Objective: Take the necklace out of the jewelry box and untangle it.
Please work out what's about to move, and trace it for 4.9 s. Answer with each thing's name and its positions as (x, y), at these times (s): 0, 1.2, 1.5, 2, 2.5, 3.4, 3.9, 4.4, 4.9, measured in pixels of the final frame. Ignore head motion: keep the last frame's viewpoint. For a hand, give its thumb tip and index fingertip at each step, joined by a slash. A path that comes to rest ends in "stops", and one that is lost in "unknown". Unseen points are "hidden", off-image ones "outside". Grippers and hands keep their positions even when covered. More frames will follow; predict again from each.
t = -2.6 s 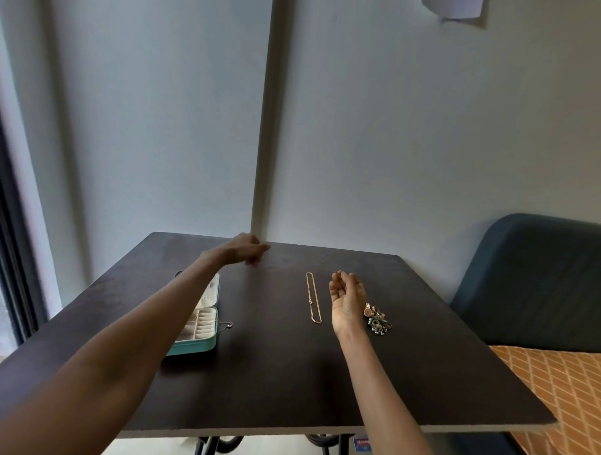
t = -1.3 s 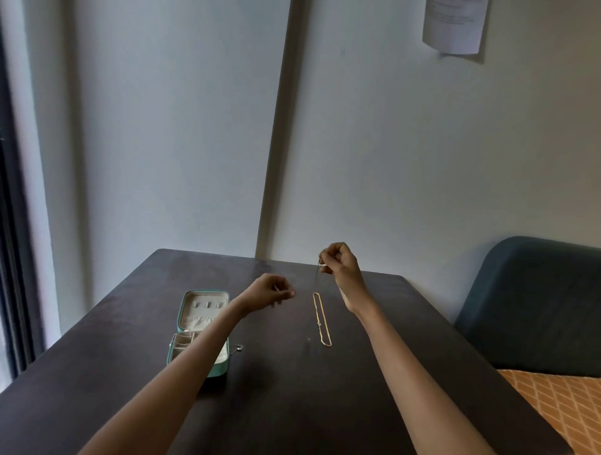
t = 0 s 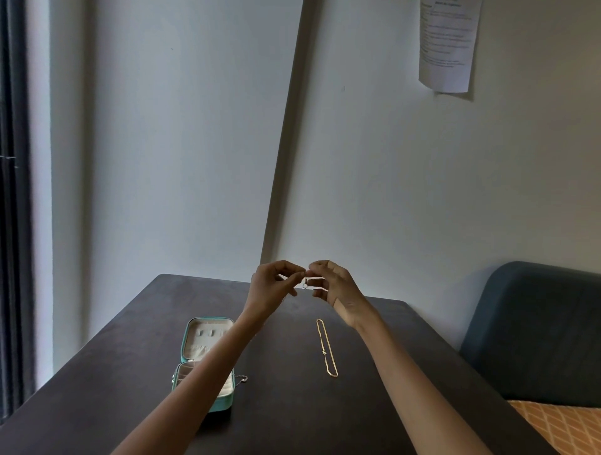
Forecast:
thin chain necklace with charms: (306, 284) (306, 316) (291, 309) (300, 324) (295, 313) (290, 323) (286, 318) (299, 333) (288, 352)
left hand: (304, 275)/(304, 273) (302, 285)/(302, 283) (302, 283)/(297, 285) (298, 285)/(296, 289) (301, 281)/(303, 285) (301, 288)/(302, 288) (301, 292)/(303, 291) (300, 299)/(298, 304) (296, 321)/(294, 322)
right hand: (309, 267)/(308, 269) (307, 280)/(301, 285) (304, 281)/(298, 288) (304, 284)/(300, 288) (307, 282)/(302, 288) (308, 285)/(305, 288) (306, 293)/(304, 295) (306, 297)/(302, 303) (298, 326)/(295, 329)

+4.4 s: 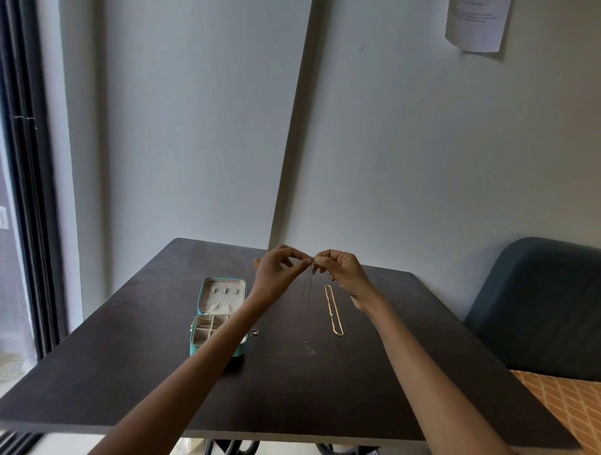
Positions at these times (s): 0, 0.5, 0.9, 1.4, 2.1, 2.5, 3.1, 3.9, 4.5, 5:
thin chain necklace with charms: (308, 291) (297, 308) (298, 311) (298, 318) stops
left hand: (310, 260)/(308, 264) (305, 280)/(303, 281) (305, 280)/(305, 290) (304, 286)/(302, 295) (303, 288)/(302, 294) (303, 289)/(304, 293) (304, 291)/(303, 297) (305, 295)/(302, 301) (308, 290)/(307, 296) (301, 293)/(297, 296)
right hand: (316, 258)/(312, 263) (307, 286)/(304, 288) (307, 284)/(302, 289) (307, 290)/(305, 294) (307, 293)/(306, 298) (307, 290)/(306, 297) (304, 299)/(306, 296) (305, 300)/(307, 302) (307, 299)/(310, 301) (302, 299)/(305, 298)

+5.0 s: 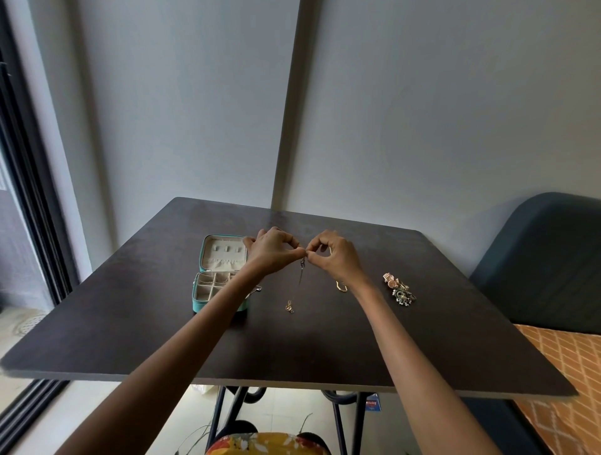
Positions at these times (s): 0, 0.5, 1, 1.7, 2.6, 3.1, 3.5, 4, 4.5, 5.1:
thin chain necklace with charms: (300, 276) (301, 265) (299, 275) (302, 278) (304, 276) (300, 289) stops
left hand: (304, 249)/(299, 252) (288, 237)/(289, 246) (289, 239)/(296, 244) (286, 245)/(291, 247) (289, 247)/(288, 242) (295, 272)/(295, 271) (301, 276)/(299, 277) (305, 278)/(301, 282) (303, 271)/(301, 276) (301, 267)/(301, 274)
right hand: (305, 255)/(308, 254) (317, 244)/(319, 250) (315, 249)/(316, 251) (307, 253)/(301, 257) (313, 258)/(312, 261) (307, 270)/(307, 273) (305, 273)/(304, 275) (304, 277)/(314, 272) (308, 280)/(321, 274) (306, 281)/(317, 276)

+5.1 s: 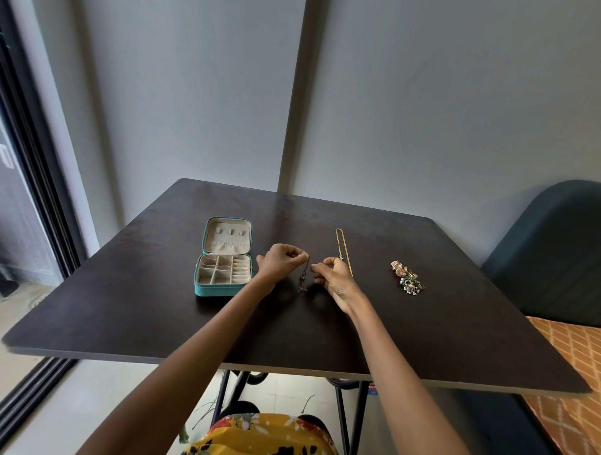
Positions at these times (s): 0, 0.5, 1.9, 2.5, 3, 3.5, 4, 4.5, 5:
left hand: (306, 252)/(306, 260) (308, 263)/(310, 269) (305, 261)/(302, 275) (302, 252)/(306, 263) (305, 247)/(305, 253) (312, 259)/(311, 259) (310, 264)/(304, 262) stops
right hand: (311, 267)/(323, 262) (313, 267)/(328, 262) (318, 267)/(323, 264) (304, 271)/(306, 265) (318, 262)/(313, 261) (318, 261)/(315, 260) (309, 267)/(307, 265) (308, 264)/(308, 262) (309, 260)/(311, 259)

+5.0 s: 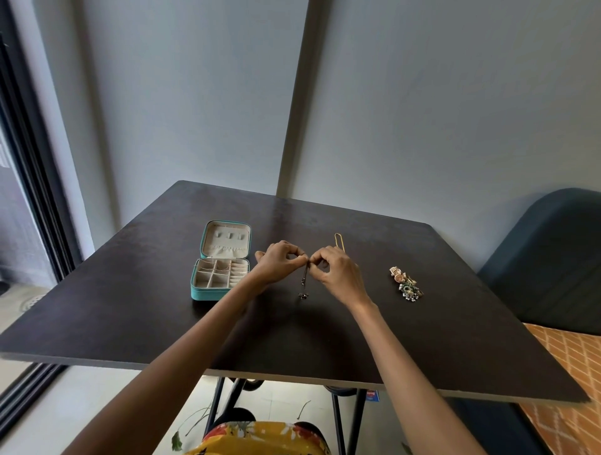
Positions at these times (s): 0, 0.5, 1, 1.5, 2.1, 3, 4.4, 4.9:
thin chain necklace with charms: (304, 281) (303, 282) (303, 283) (303, 283) (305, 280) (306, 274) (312, 270) (312, 270)
left hand: (306, 257)/(305, 265) (308, 258)/(305, 260) (305, 259)/(303, 263) (307, 254)/(308, 265) (310, 248)/(310, 256) (308, 238)/(311, 243) (307, 274)/(309, 273) (302, 265)/(305, 264)
right hand: (309, 266)/(312, 265) (310, 266)/(311, 265) (314, 260)/(318, 263) (308, 263)/(310, 263) (309, 256)/(311, 256) (318, 246)/(319, 249) (329, 256)/(328, 259) (334, 252)/(332, 257)

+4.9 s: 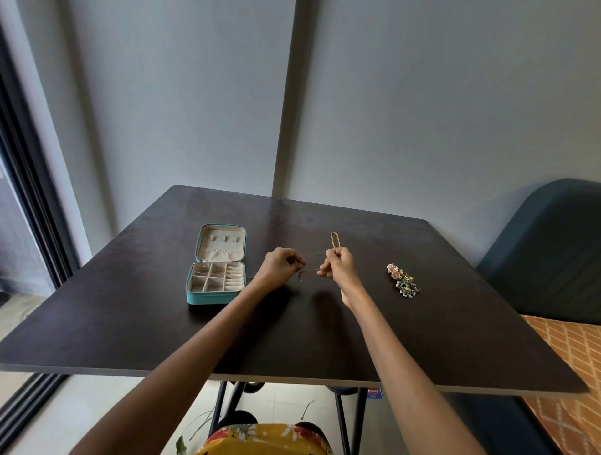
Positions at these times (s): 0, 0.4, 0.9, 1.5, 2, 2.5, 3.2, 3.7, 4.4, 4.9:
thin chain necklace with charms: (308, 270) (316, 264) (314, 270) (316, 266) (316, 269) (320, 271) (318, 270) (319, 289) stops
left hand: (299, 265)/(301, 264) (305, 271)/(310, 269) (314, 262)/(313, 270) (315, 255)/(315, 262) (317, 259)/(318, 262) (319, 260)/(322, 265) (292, 268)/(290, 261) (312, 276)/(312, 274) (318, 273)/(319, 277) (316, 276)/(317, 283)
right hand: (330, 252)/(327, 256) (334, 249)/(332, 253) (334, 252)/(331, 254) (337, 255)/(337, 258) (333, 254)/(332, 255) (337, 253)/(336, 256) (344, 247)/(346, 253) (327, 254)/(329, 255) (323, 253)/(326, 252) (326, 260)/(330, 258)

